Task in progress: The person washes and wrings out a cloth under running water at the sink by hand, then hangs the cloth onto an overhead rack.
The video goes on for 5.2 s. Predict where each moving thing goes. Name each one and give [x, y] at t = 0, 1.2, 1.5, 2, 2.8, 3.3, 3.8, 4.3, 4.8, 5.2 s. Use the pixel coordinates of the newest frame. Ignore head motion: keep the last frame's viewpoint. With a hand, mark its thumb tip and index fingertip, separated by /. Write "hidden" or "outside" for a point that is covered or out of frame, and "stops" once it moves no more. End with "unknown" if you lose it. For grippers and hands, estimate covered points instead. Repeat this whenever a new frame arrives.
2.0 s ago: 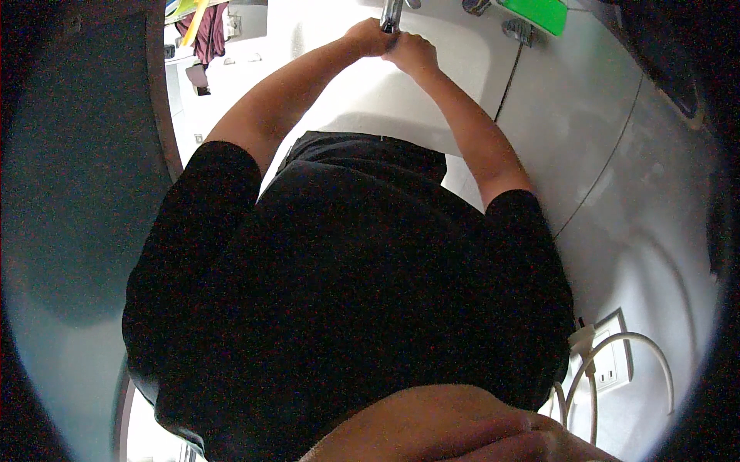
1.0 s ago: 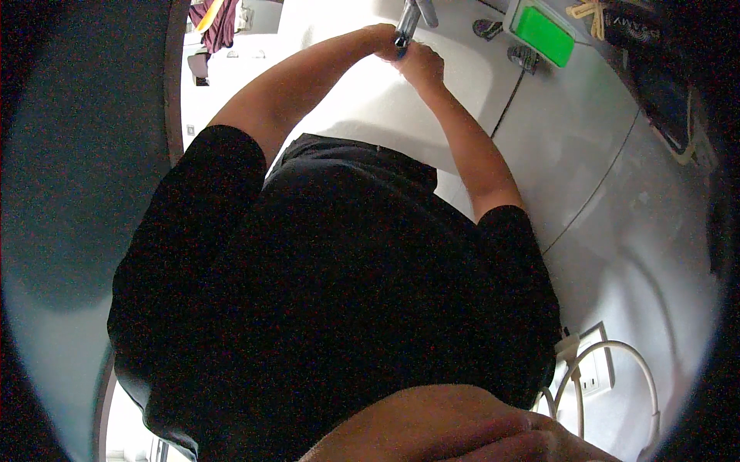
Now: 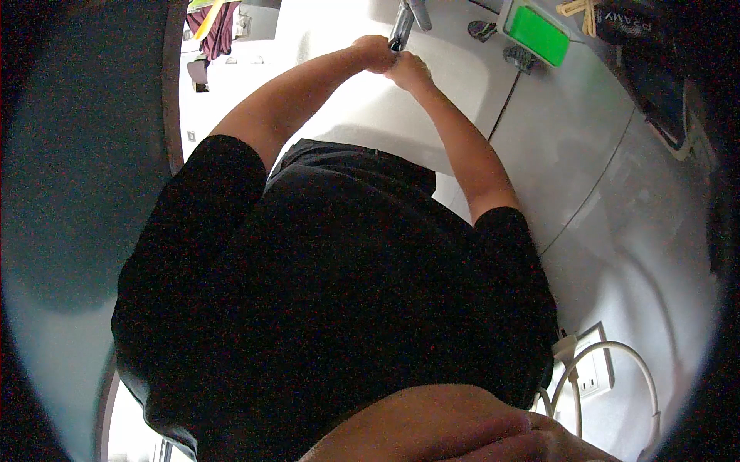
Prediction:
blue cloth: [393, 57] [388, 65] [393, 61] [393, 53] [405, 64] [384, 55] [395, 64] [410, 67] [414, 73] [413, 56]
left hand: [387, 61]/[383, 58] [378, 70]/[379, 66] [388, 74]/[384, 68] [390, 54]/[383, 45] [382, 47]/[391, 37] [364, 54]/[378, 34] [364, 36]/[362, 30] [397, 64]/[397, 83] [415, 59]/[407, 50] [392, 53]/[389, 32]
right hand: [383, 70]/[393, 65] [388, 67]/[400, 67] [395, 60]/[403, 56] [387, 67]/[406, 49] [417, 83]/[422, 82] [398, 63]/[403, 57] [414, 63]/[412, 51] [408, 70]/[416, 49] [427, 75]/[435, 73] [442, 63]/[452, 51]

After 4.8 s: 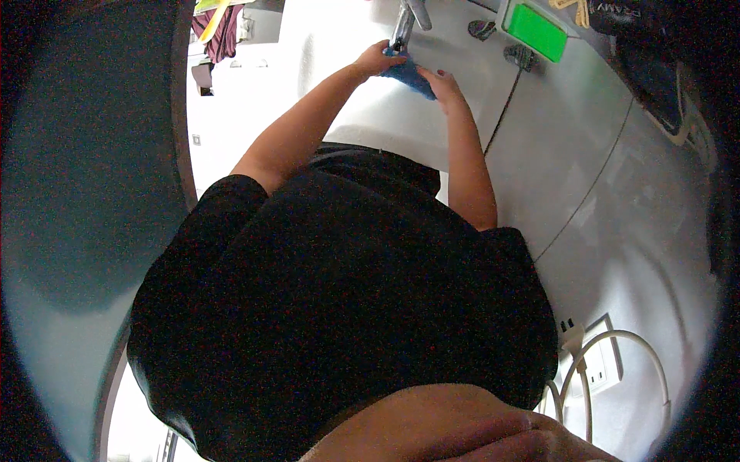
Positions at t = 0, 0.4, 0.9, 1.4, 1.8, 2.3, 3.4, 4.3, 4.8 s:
blue cloth: [408, 73] [405, 55] [407, 57] [394, 63] [373, 62] [351, 54] [396, 60] [402, 62] [392, 74]
left hand: [407, 58]/[399, 51] [385, 54]/[380, 34] [363, 44]/[362, 39] [381, 53]/[387, 65] [373, 61]/[373, 59] [314, 46]/[318, 45] [381, 43]/[395, 46] [418, 54]/[404, 48] [404, 64]/[409, 48]
right hand: [421, 73]/[428, 71] [434, 60]/[443, 48] [435, 64]/[438, 48] [381, 74]/[388, 67] [359, 74]/[367, 59] [391, 61]/[382, 57] [414, 64]/[406, 62] [382, 67]/[390, 64] [399, 61]/[385, 57]

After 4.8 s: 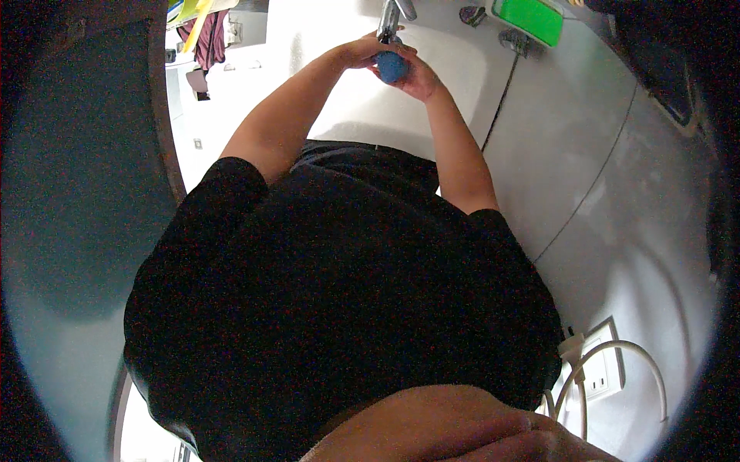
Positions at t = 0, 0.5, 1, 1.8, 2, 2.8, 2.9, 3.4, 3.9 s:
blue cloth: [391, 66] [392, 45] [388, 57] [385, 55] [382, 60] [394, 60] [404, 69] [413, 106] [406, 106]
left hand: [403, 55]/[409, 38] [404, 35]/[399, 30] [400, 37]/[408, 34] [400, 35]/[391, 35] [392, 32]/[395, 34] [370, 40]/[365, 37] [348, 52]/[336, 43] [378, 88]/[374, 68] [385, 86]/[390, 67]
right hand: [397, 52]/[384, 48] [368, 45]/[375, 39] [402, 47]/[378, 49] [371, 56]/[404, 36] [375, 58]/[386, 46] [379, 70]/[397, 60] [392, 79]/[409, 69] [407, 109]/[421, 101] [402, 109]/[415, 102]

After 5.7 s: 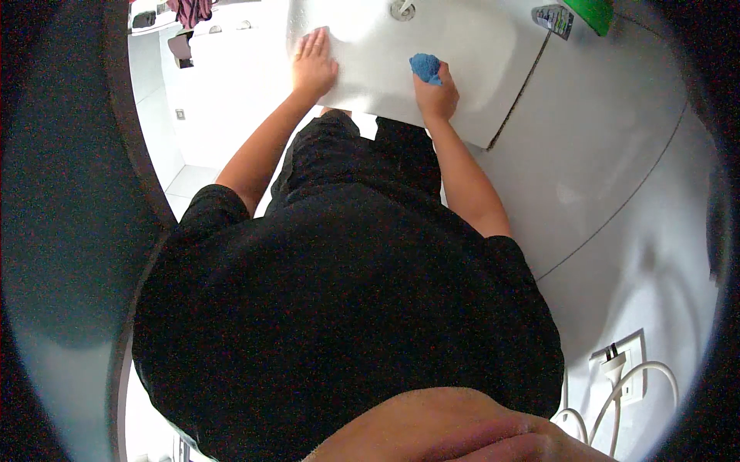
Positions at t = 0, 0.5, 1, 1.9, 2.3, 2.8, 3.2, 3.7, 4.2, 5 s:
blue cloth: [427, 69] [409, 32] [417, 9] [413, 13] [420, 18] [419, 11] [458, 23] [405, 14] [415, 32] [382, 35]
left hand: [333, 58]/[326, 33] [411, 10]/[419, 13] [395, 4]/[397, 8] [418, 14]/outside [416, 11]/[406, 0] outside [475, 32]/[466, 32] [423, 20]/[412, 24] [407, 44]/[382, 44] [353, 27]/[340, 28]
right hand: [418, 71]/[435, 65] [388, 37]/[412, 28] [426, 6]/[414, 10] [439, 7]/outside [435, 3]/outside outside [452, 0]/outside outside [457, 0]/outside [458, 7]/[463, 13]

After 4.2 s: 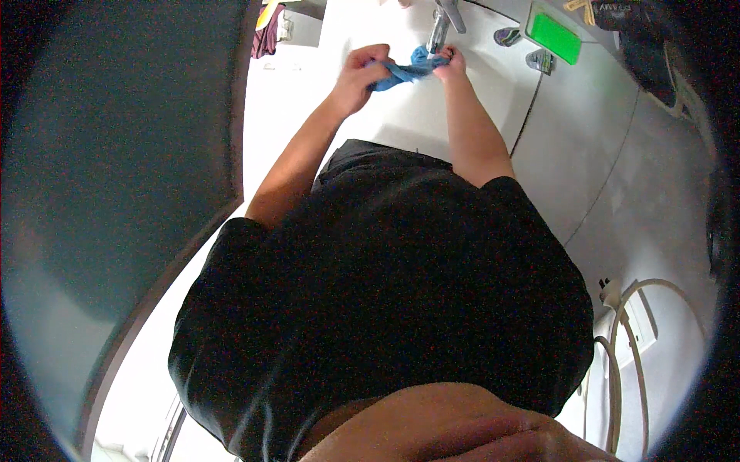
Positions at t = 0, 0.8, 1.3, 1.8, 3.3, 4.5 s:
blue cloth: [407, 70] [382, 75] [419, 74] [442, 78] [406, 68] [413, 61]
left hand: [391, 71]/[373, 71] [354, 61]/[345, 62] [384, 51]/[380, 53] [442, 100]/[448, 81] [406, 52]/[399, 52] [421, 41]/[411, 39]
right hand: [446, 45]/[442, 44] [448, 51]/[452, 56] [435, 105]/[449, 98] [432, 91]/[445, 79] [390, 71]/[401, 73] [396, 63]/[405, 57]

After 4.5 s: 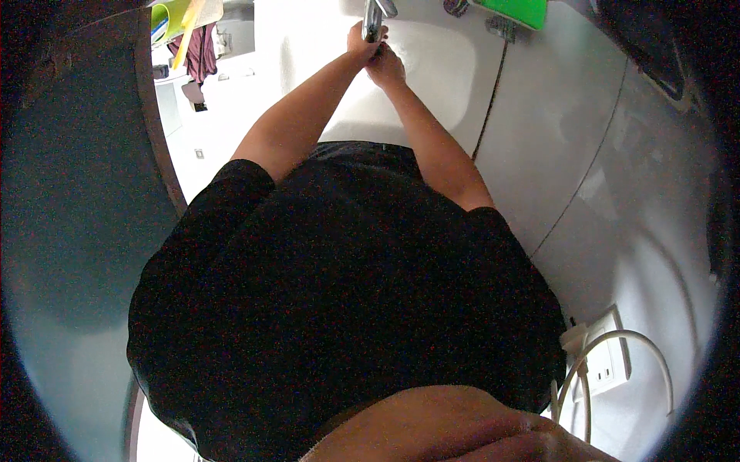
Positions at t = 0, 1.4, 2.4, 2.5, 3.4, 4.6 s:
blue cloth: [377, 51] [407, 75] [395, 92] [394, 84] [405, 90] [398, 73]
left hand: [384, 30]/[374, 28] [351, 48]/[353, 34] [388, 94]/[391, 83] [387, 90]/[387, 79] [369, 75]/[396, 59] [394, 99]/[405, 88]
right hand: [359, 56]/[369, 48] [397, 82]/[403, 78] [392, 108]/[404, 96] [391, 100]/[404, 86] [387, 77]/[387, 80] [409, 78]/[405, 58]

